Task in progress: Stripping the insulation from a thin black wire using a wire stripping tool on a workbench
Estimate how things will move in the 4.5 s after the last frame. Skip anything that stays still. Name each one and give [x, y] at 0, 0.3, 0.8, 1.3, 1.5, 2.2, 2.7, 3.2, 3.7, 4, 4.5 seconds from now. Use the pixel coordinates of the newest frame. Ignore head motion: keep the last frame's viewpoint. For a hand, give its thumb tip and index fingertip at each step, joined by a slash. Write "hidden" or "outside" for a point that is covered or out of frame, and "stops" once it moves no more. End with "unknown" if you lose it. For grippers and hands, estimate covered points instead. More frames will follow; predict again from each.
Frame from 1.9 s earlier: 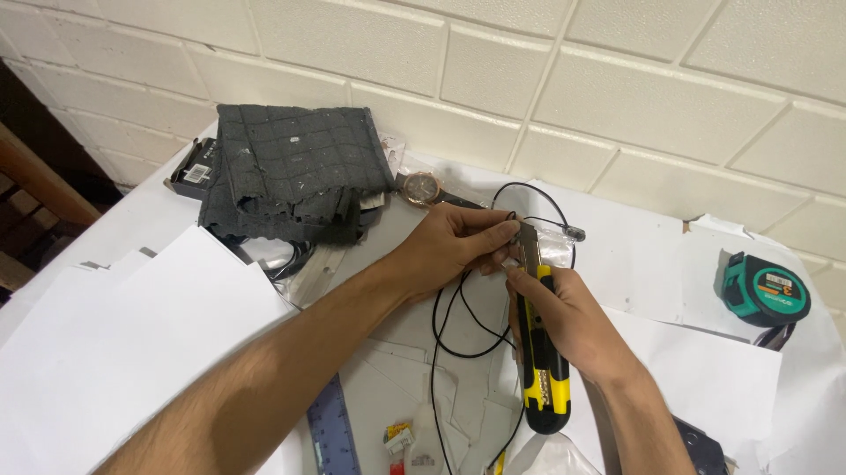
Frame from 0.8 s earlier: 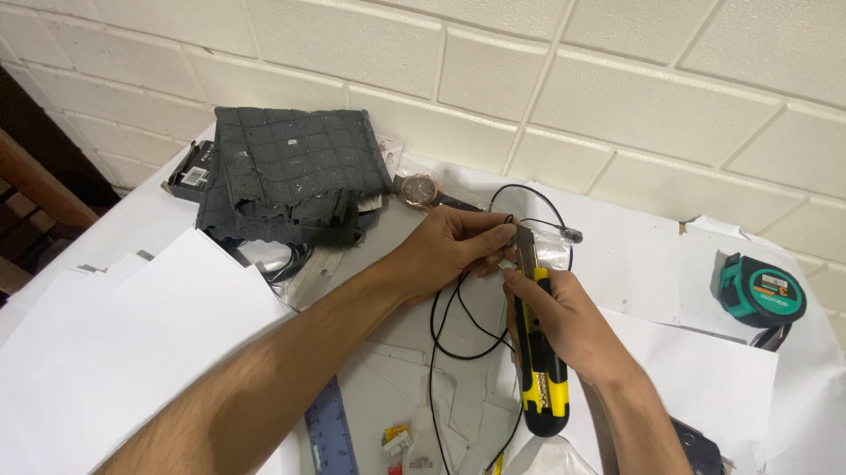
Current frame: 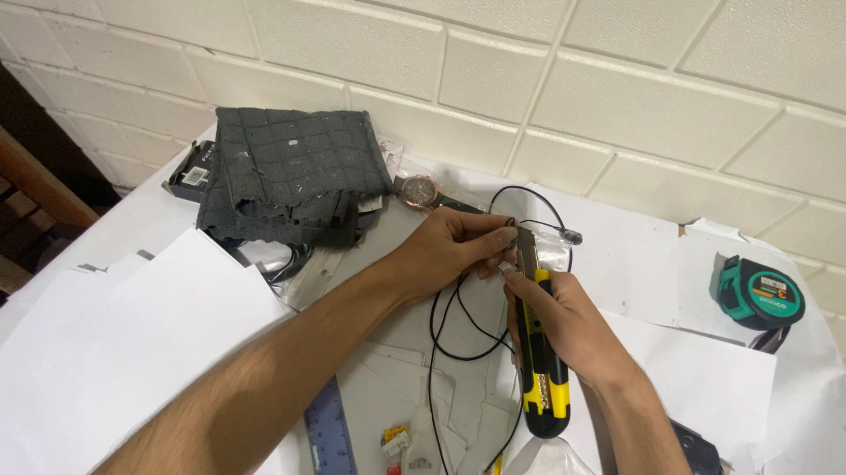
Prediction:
left hand: [513, 232]/[526, 220] [512, 230]/[523, 220] [508, 216]/[518, 215] [504, 210]/[513, 211] [504, 214]/[518, 216] [502, 214]/[510, 223] [501, 211]/[512, 214] [509, 218]/[509, 231] [507, 218]/[519, 213] stops
right hand: [501, 272]/[495, 317] [503, 269]/[498, 314] [504, 271]/[497, 314] [502, 272]/[497, 314] [503, 271]/[513, 321] [503, 270]/[513, 320] [503, 270]/[514, 319] [504, 268]/[514, 318] [504, 269]/[514, 312] stops

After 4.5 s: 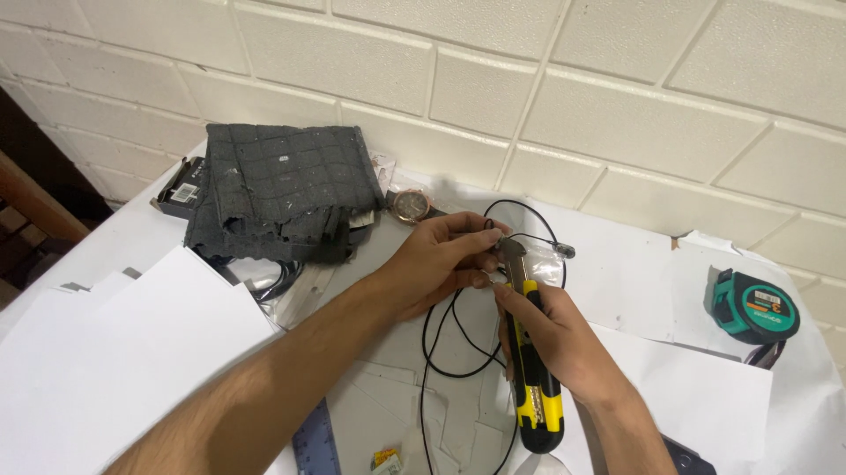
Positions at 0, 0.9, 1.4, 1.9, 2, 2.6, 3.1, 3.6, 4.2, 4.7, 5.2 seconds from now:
left hand: [497, 234]/[508, 233] [498, 227]/[510, 233] [498, 228]/[511, 232] [501, 241]/[508, 246] [503, 240]/[507, 251] [503, 243]/[520, 248] [504, 245]/[520, 252] [498, 233]/[514, 236] stops

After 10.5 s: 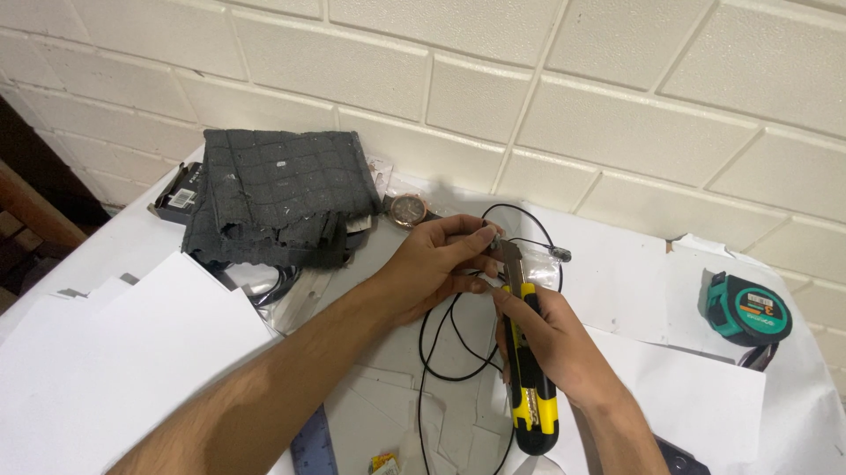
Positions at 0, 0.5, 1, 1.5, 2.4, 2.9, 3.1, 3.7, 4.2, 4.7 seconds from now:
left hand: [492, 232]/[499, 235] [492, 232]/[494, 238] [499, 246]/[499, 253] [501, 250]/[506, 253] [494, 235]/[508, 236] [496, 240]/[493, 245] [497, 243]/[495, 247] [497, 238]/[499, 241] [497, 241]/[494, 248] [497, 243]/[493, 249]

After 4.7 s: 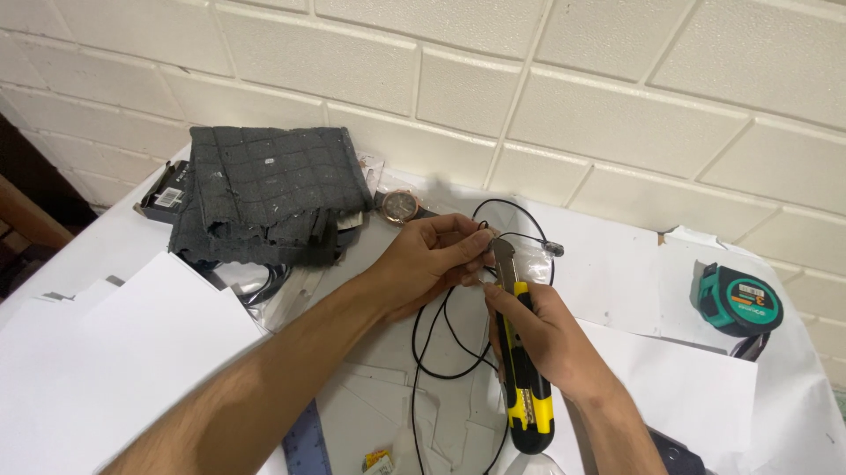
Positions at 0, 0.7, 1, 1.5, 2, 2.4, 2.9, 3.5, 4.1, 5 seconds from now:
left hand: [489, 238]/[485, 244] [486, 232]/[490, 234] [485, 233]/[495, 232] stops

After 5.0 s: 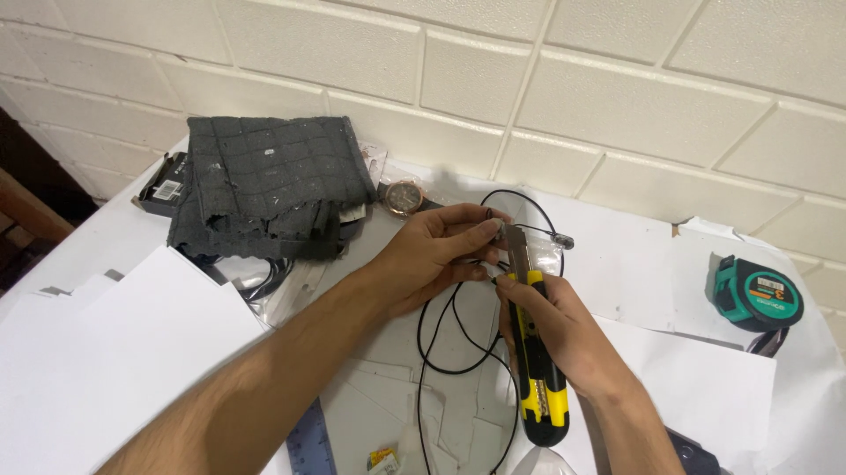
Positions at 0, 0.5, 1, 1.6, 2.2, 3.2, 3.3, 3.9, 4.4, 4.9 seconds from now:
left hand: [494, 227]/[509, 221] [495, 229]/[506, 225] [498, 236]/[509, 233] [501, 245]/[505, 245] [497, 229]/[514, 222] [496, 242]/[514, 231] [497, 239]/[513, 230] [498, 237]/[519, 227] [500, 239]/[524, 234] [501, 245]/[524, 237]
right hand: [498, 278]/[506, 325] [498, 277]/[506, 326] [494, 277]/[508, 336] [495, 278]/[510, 343] [497, 277]/[510, 336] [497, 274]/[513, 340] [498, 274]/[513, 336] [497, 277]/[510, 336] [495, 277]/[511, 340] [497, 280]/[511, 348]

